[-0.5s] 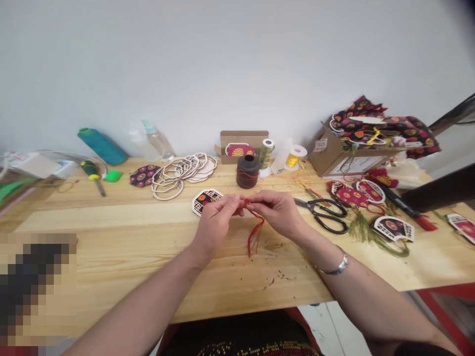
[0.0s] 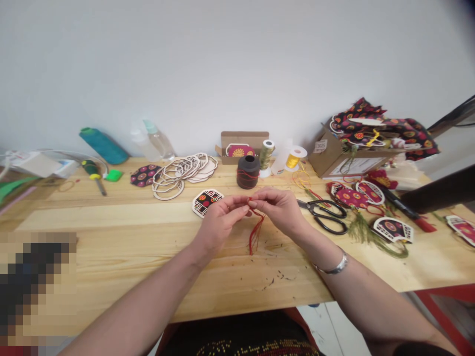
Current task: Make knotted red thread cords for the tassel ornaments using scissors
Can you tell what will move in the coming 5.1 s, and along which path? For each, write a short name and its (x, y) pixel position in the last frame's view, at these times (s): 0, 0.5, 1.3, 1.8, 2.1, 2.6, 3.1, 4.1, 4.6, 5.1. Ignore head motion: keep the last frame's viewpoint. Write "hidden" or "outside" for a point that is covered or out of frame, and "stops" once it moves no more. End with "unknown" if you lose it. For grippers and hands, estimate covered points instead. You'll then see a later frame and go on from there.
red thread cord: (255, 220) (249, 218) stops

